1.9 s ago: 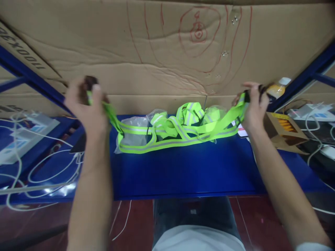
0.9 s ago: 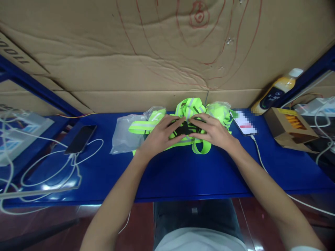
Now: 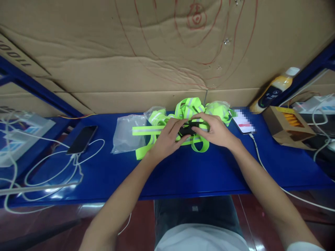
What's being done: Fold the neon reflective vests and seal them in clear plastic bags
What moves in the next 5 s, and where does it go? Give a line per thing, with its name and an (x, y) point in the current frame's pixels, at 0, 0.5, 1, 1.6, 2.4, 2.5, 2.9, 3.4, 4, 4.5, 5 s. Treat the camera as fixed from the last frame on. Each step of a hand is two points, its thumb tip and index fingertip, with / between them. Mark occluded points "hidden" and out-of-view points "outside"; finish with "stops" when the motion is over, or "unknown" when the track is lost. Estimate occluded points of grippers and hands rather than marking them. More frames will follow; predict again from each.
neon reflective strap vest: (183, 134) (182, 132) (185, 130) (183, 135) (185, 133) (182, 129) (186, 131) (186, 132) (188, 128) (184, 134) (188, 133)
left hand: (190, 137)/(190, 121) (174, 117)/(184, 116) (189, 128)/(187, 116) (183, 124)/(180, 118) (183, 130)/(187, 115) (183, 129)/(176, 109) (174, 116)/(180, 114) (183, 129)/(177, 119) (166, 115)/(187, 118) (185, 127)/(183, 125) (191, 139)/(189, 126)
right hand: (192, 128)/(189, 120) (203, 122)/(194, 116) (199, 127)/(191, 116) (200, 131)/(190, 125) (196, 125)/(194, 119) (203, 119)/(196, 115) (202, 125)/(192, 118) (192, 125)/(193, 104) (202, 126)/(192, 115) (195, 136)/(179, 130) (195, 141)/(194, 133)

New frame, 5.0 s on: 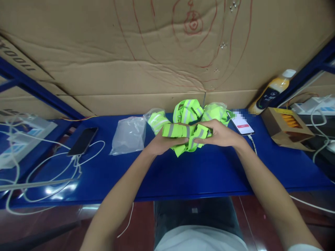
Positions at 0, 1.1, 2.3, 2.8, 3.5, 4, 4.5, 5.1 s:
neon reflective strap vest: (186, 135) (183, 125) (185, 128) (184, 129) (186, 130) (204, 120) (204, 120) (198, 122)
clear plastic zip bag: (129, 136) (129, 136) (129, 136) (129, 136) (129, 136) (131, 136) (128, 122) (161, 128)
clear plastic zip bag: hidden hidden hidden hidden hidden (128, 139) (121, 129) (127, 132)
left hand: (189, 140)/(188, 128) (181, 131)/(177, 112) (189, 138)/(185, 124) (193, 136)/(182, 122) (190, 142)/(181, 118) (149, 123)/(124, 115) (143, 116)/(114, 102) (176, 133)/(175, 104)
right hand: (194, 143)/(193, 134) (186, 131)/(187, 116) (187, 131)/(194, 113) (187, 128)/(183, 114) (186, 133)/(186, 122) (197, 120)/(202, 113) (197, 119)/(202, 113) (192, 124)/(195, 109)

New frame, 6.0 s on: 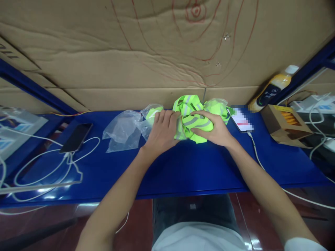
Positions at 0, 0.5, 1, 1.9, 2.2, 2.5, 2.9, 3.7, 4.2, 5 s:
clear plastic zip bag: (160, 129) (160, 131) (164, 132) (166, 133) (166, 134) (167, 135) (166, 135) (163, 134) (166, 135) (168, 135)
left hand: (183, 130)/(180, 114) (184, 133)/(181, 117) (185, 137)/(186, 114) (189, 145)/(182, 114) (191, 147)/(184, 113) (186, 144)/(181, 114) (180, 138)/(182, 122) (182, 135)/(182, 120) (185, 137)/(182, 118) (188, 141)/(181, 117)
right hand: (191, 129)/(189, 115) (186, 134)/(185, 119) (190, 128)/(191, 115) (187, 132)/(186, 112) (187, 132)/(187, 115) (190, 129)/(189, 118) (189, 126)/(188, 120) (191, 119)/(184, 117) (193, 125)/(186, 122) (192, 127)/(189, 115)

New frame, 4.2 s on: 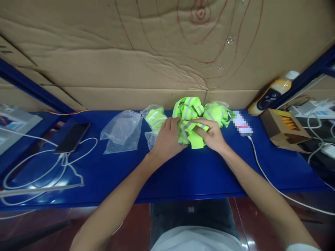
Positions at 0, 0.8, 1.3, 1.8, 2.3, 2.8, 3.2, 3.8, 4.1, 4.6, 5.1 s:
neon reflective strap vest: (194, 134) (196, 134) (194, 136) (191, 133) (193, 134) (192, 132) (191, 137) (192, 133) (190, 138) (187, 134) (185, 130)
clear plastic zip bag: (166, 137) (169, 137) (166, 138) (166, 137) (166, 139) (167, 136) (169, 137) (172, 135) (170, 139) (170, 137) (175, 137)
left hand: (185, 139)/(183, 120) (188, 143)/(182, 119) (186, 138)/(188, 121) (188, 135)/(177, 107) (191, 143)/(189, 115) (183, 141)/(185, 122) (190, 143)/(189, 125) (187, 141)/(184, 119) (187, 139)/(187, 126) (186, 141)/(185, 121) (189, 142)/(182, 119)
right hand: (194, 128)/(187, 124) (194, 130)/(191, 117) (188, 134)/(185, 128) (186, 144)/(183, 118) (195, 135)/(190, 125) (193, 134)/(198, 128) (193, 139)/(188, 134) (189, 127)/(187, 123) (186, 133)/(185, 132) (185, 141)/(186, 126) (188, 134)/(188, 122)

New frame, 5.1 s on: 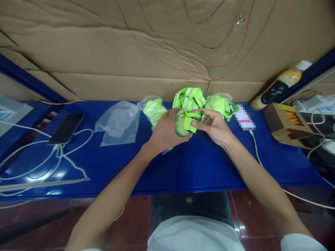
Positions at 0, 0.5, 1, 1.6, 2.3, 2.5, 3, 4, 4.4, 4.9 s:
neon reflective strap vest: (186, 123) (183, 129) (180, 132) (176, 132) (174, 141) (173, 148) (177, 142) (186, 131) (187, 130) (186, 137)
clear plastic zip bag: (175, 130) (169, 135) (170, 137) (172, 138) (172, 142) (173, 145) (177, 136) (186, 129) (187, 128) (186, 133)
left hand: (189, 135)/(182, 111) (187, 134)/(185, 118) (185, 135)/(186, 117) (187, 132)/(182, 113) (191, 135)/(187, 114) (186, 135)/(187, 114) (185, 126)/(179, 105) (182, 114)/(185, 123) (179, 110)/(184, 120) (180, 112)/(188, 120)
right hand: (189, 126)/(189, 114) (182, 129)/(187, 130) (181, 131)/(183, 131) (182, 128)/(174, 125) (176, 141)/(171, 128) (169, 145)/(171, 135) (191, 124)/(188, 109) (201, 114)/(200, 112) (200, 114)/(198, 115) (187, 130)/(188, 124)

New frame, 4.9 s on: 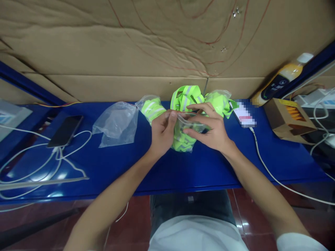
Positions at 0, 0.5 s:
right hand: (184, 130)/(185, 123) (190, 119)/(194, 109)

